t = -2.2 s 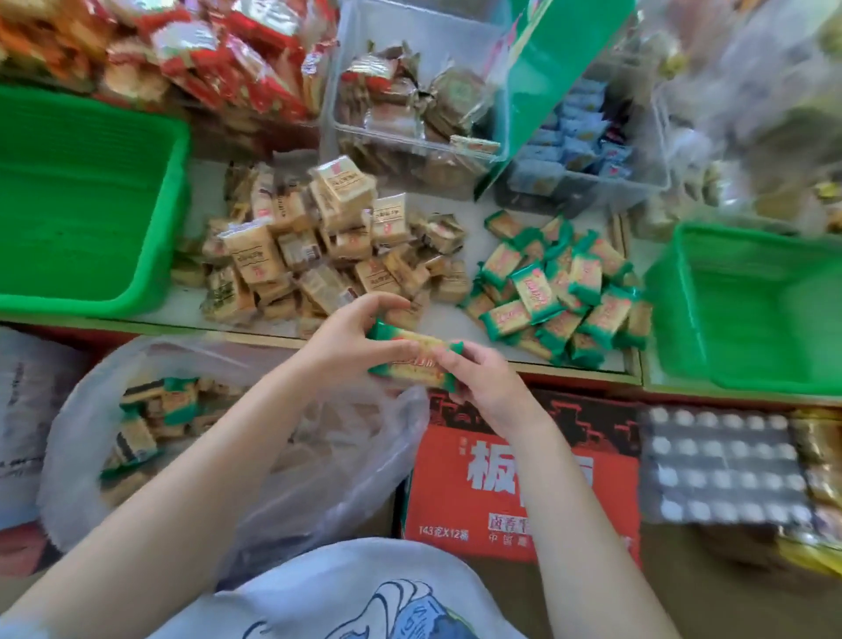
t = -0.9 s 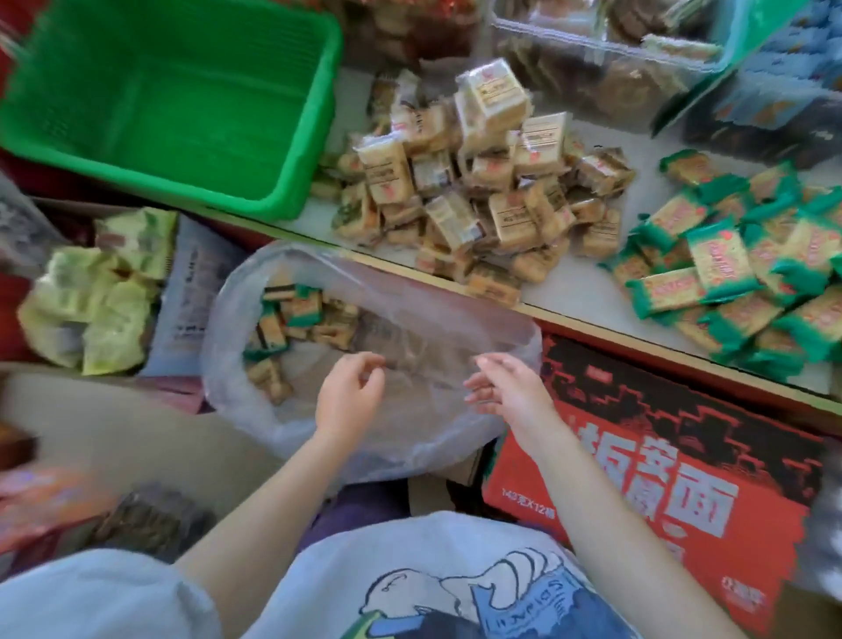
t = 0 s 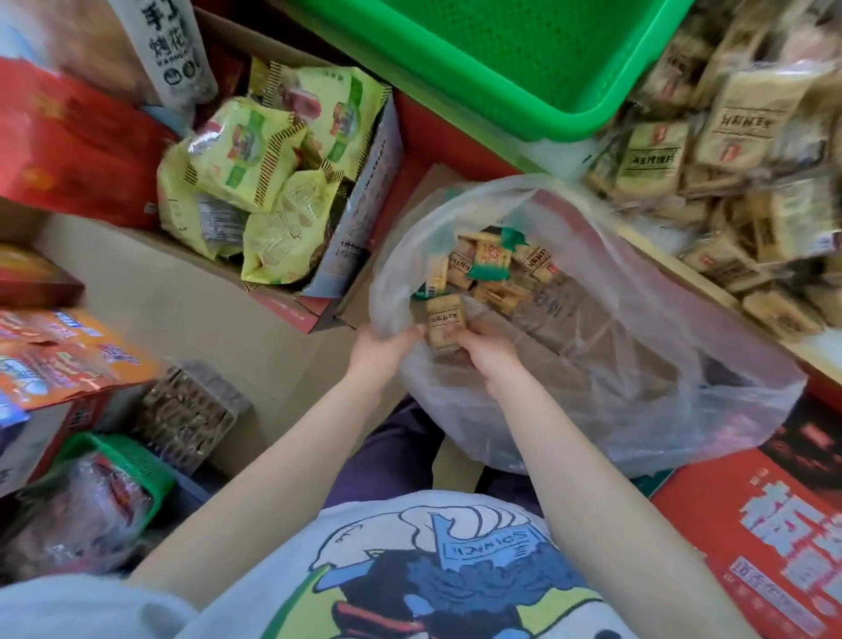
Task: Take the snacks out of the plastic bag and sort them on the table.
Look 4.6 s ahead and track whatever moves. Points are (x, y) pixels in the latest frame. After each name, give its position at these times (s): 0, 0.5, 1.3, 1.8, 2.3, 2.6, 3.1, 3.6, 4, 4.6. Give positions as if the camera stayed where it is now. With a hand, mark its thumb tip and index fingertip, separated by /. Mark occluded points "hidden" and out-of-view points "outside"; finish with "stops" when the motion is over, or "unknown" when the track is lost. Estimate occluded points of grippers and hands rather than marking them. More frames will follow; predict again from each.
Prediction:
tan toast snack packet: (446, 320) (732, 317) outside outside (838, 144) stops
green-edged cracker packet: (433, 274) (433, 274) (433, 274) (433, 274) (433, 274) (435, 277) (461, 293) (725, 407) outside outside
translucent plastic bag: (566, 329) (553, 348) (553, 348) (553, 348) (564, 345) (571, 347) (585, 353) stops
left hand: (420, 324)/(381, 321) (722, 282)/(695, 259) (810, 232)/(794, 148) (726, 231)/(722, 153) (442, 304)/(426, 280) (427, 292)/(414, 255) (442, 302)/(444, 267) (705, 417)/(725, 372) outside outside
right hand: (451, 326)/(448, 326) (743, 315)/(733, 299) outside outside (507, 302)/(506, 308) (449, 289)/(447, 292) (449, 308)/(448, 300) (708, 384)/(685, 404) outside outside

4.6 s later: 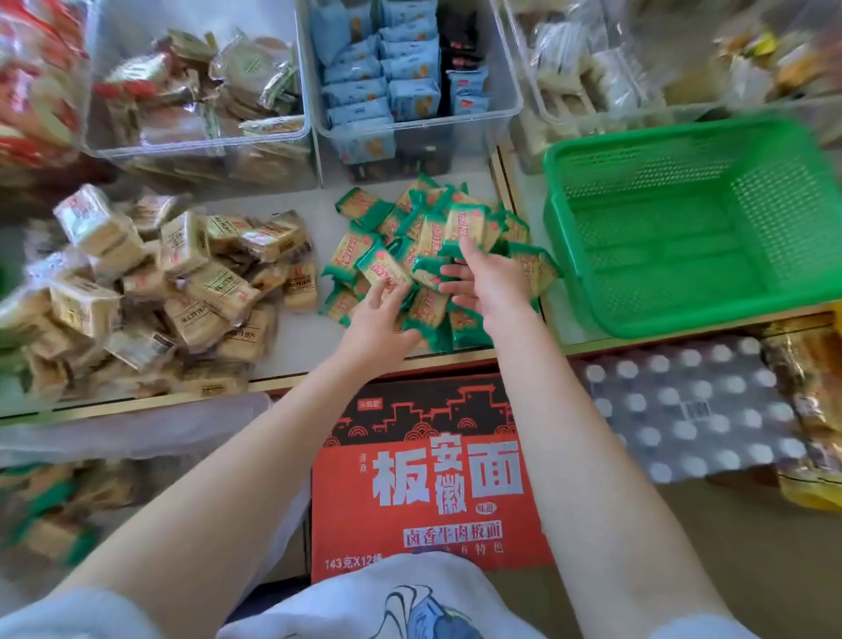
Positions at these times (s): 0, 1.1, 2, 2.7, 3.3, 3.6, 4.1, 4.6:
green-edged cracker packet: (467, 231) hidden (291, 295) hidden hidden hidden hidden hidden
green-edged cracker packet: (55, 540) (57, 533) (158, 439) (413, 224) (388, 229) stops
green-edged cracker packet: (45, 482) (45, 482) (45, 482) (45, 482) (45, 482) (45, 482) (29, 481) outside
translucent plastic bag: (125, 494) (204, 466) (114, 513) (114, 513) (114, 513) (114, 513) (154, 488) (106, 520)
left hand: (417, 329)/(408, 280) (12, 563)/outside (112, 443)/(116, 422) (395, 320)/(386, 279) (210, 423)/(225, 415) (29, 556)/outside outside (7, 503)/(12, 492)
right hand: (461, 239)/(453, 261) (49, 550)/(81, 528) (153, 467)/(165, 432) (413, 250)/(426, 221) (272, 389)/(277, 397) (111, 514)/(123, 514) (27, 495)/(51, 499) (54, 526)/(59, 517)

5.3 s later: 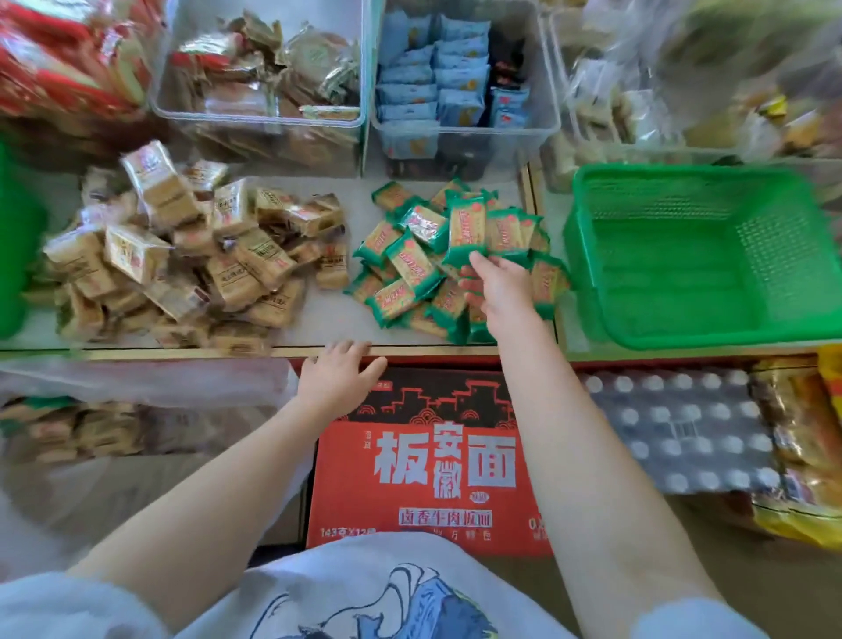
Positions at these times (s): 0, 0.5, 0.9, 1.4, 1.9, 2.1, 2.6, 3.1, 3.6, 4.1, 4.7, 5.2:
tan toast snack packet: hidden (109, 432) (109, 432) (105, 430) (24, 372) (6, 228) outside stops
tan toast snack packet: hidden hidden (90, 411) (90, 411) (90, 411) (90, 411) (90, 411) (112, 414) (38, 375) (40, 288) (21, 289) (21, 289)
tan toast snack packet: hidden hidden hidden hidden hidden (76, 439) (76, 439) (76, 439) (76, 439) (76, 439) (76, 439) (125, 434)
green plastic basket: (13, 244) (13, 244) (13, 244) (13, 244) (13, 244) outside outside outside outside outside outside outside
translucent plastic bag: (138, 461) (138, 461) (138, 461) (154, 439) (123, 452) stops
left hand: (381, 356)/(369, 345) (341, 363)/(342, 358) (8, 479)/outside (7, 482)/(5, 457) outside outside outside outside outside outside outside outside
right hand: (471, 260)/(468, 262) (390, 332)/(379, 338) (133, 451)/(136, 452) (105, 427)/(147, 428) (68, 361)/(76, 353) (51, 244)/(74, 250) (110, 401)/(115, 412) (92, 414)/(140, 423) (54, 362)/(60, 373) (30, 308)/(54, 312) (42, 399)/(60, 408) (123, 434)/(164, 437)

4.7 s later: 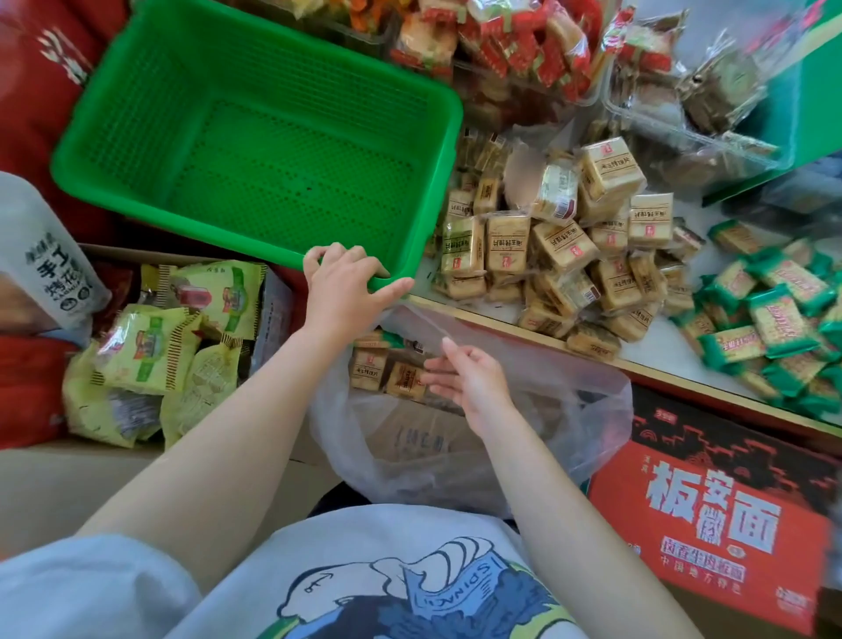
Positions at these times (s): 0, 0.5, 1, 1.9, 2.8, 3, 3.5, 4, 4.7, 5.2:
tan toast snack packet: (408, 382) (406, 379) (445, 362) (467, 179) stops
tan toast snack packet: (368, 369) (368, 369) (368, 369) (368, 369) (374, 376) (390, 396) (465, 243) stops
green-edged cracker packet: hidden hidden hidden hidden (381, 347) (381, 347) (381, 347) (381, 347) (374, 356) (500, 409)
green plastic basket: (261, 142) (269, 164) (259, 152) (258, 142) (271, 156) (270, 145) (286, 154) stops
translucent plastic bag: (467, 408) (467, 408) (467, 408) (467, 408) (467, 408) (467, 408) (467, 408) (475, 407) (478, 401) (482, 427)
left hand: (409, 275)/(378, 281) (407, 277)/(377, 282) (410, 279)/(380, 281) (409, 280)/(382, 283) (400, 304)/(372, 295) (407, 286)/(378, 284) (377, 311)/(366, 315) (349, 375)/(343, 346) (354, 373)/(330, 328) (503, 438)/(507, 389)
right hand: (444, 348)/(442, 358) (410, 380)/(426, 390) (457, 364)/(455, 376) (467, 268)/(469, 264) (379, 387)/(386, 390) (407, 390)/(409, 390) (475, 273)/(484, 272) (394, 374)/(396, 371) (386, 373)/(390, 372) (542, 411)/(528, 408)

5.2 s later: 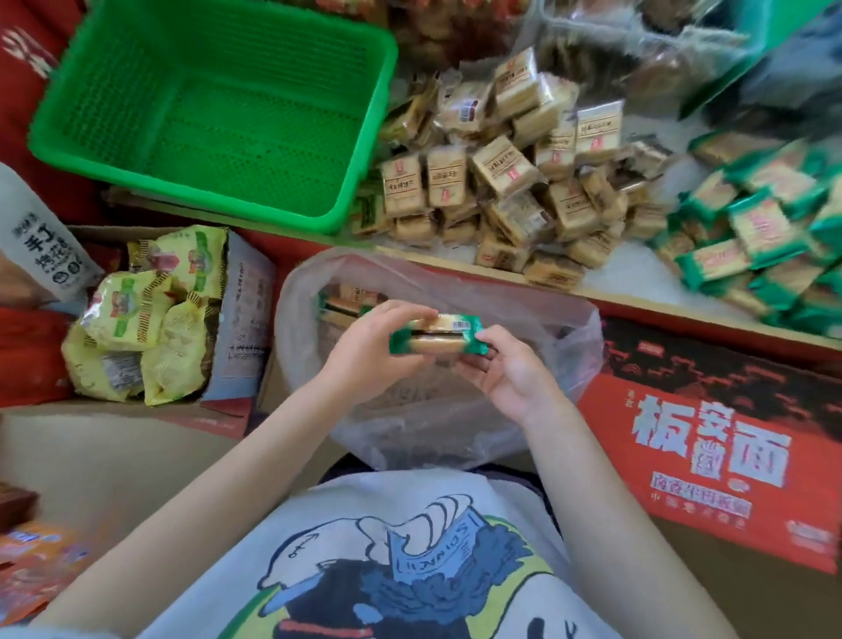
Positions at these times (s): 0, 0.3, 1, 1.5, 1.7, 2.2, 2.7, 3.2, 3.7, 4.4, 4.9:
green-edged cracker packet: (439, 336) (601, 330) outside outside outside outside outside outside outside outside hidden
green-edged cracker packet: (342, 311) (342, 311) (342, 311) (342, 311) (342, 311) (346, 311) (339, 328) (542, 305) (783, 339) (760, 153) hidden
translucent plastic bag: (434, 362) (434, 362) (434, 362) (434, 362) (434, 362) (445, 345) (445, 340) (408, 359) (408, 359) (408, 359) (428, 349)
left hand: (438, 360)/(441, 313) (634, 324)/(592, 322) (712, 279)/(708, 284) (518, 324)/(525, 322) (372, 369)/(358, 343) (311, 354)/(300, 334) (309, 346)/(297, 323) (542, 288)/(530, 281) (690, 298)/(667, 296) (643, 312)/(633, 294) (393, 388)/(379, 374)
right hand: (484, 335)/(469, 333) (700, 324)/(654, 329) outside (585, 315)/(585, 322) (463, 360)/(465, 364) (346, 322)/(355, 319) (355, 330)/(363, 320) (587, 330)/(602, 305) (785, 339)/(771, 350) (733, 298)/(725, 299) (422, 356)/(429, 348)

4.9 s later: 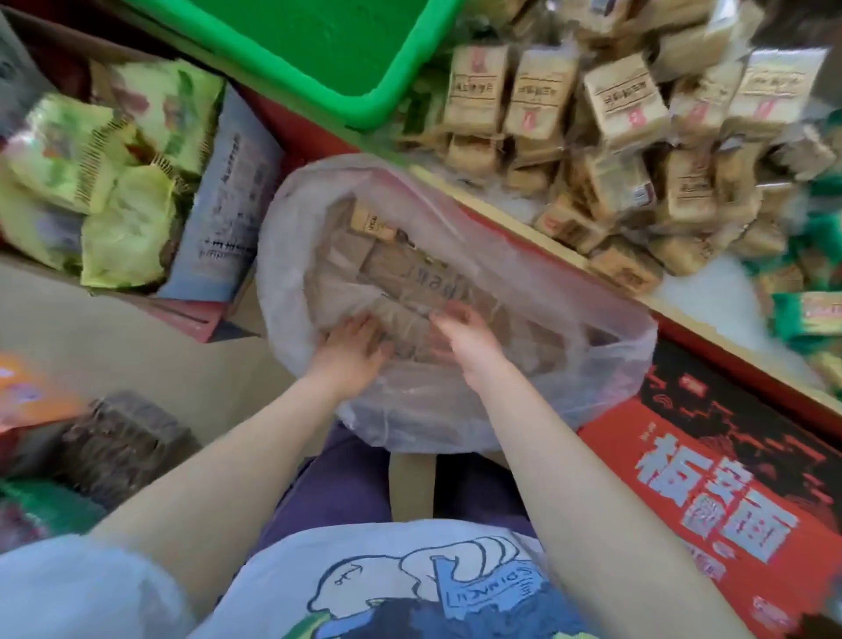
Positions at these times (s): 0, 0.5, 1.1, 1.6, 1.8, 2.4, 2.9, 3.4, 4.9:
tan toast snack packet: hidden (370, 227) (370, 227) (370, 227) (370, 227) (370, 227) (393, 258) (374, 265) outside
translucent plastic bag: (441, 310) (437, 301) (439, 313) (449, 321) (448, 318) (445, 319) (442, 314) (441, 309) (485, 342)
left hand: (388, 342)/(376, 320) (397, 272)/(404, 223) (387, 259)/(392, 199) (380, 258)/(384, 208) (377, 263)/(387, 214) (371, 286)/(383, 235) (357, 313)/(358, 283) (333, 326)/(338, 315) (714, 364)/(703, 317)
right hand: (433, 319)/(443, 310) (459, 273)/(490, 229) (392, 273)/(430, 242) (406, 285)/(435, 227) (424, 270)/(449, 235) (431, 276)/(435, 238) (409, 288)/(437, 292) (405, 294)/(436, 275) outside

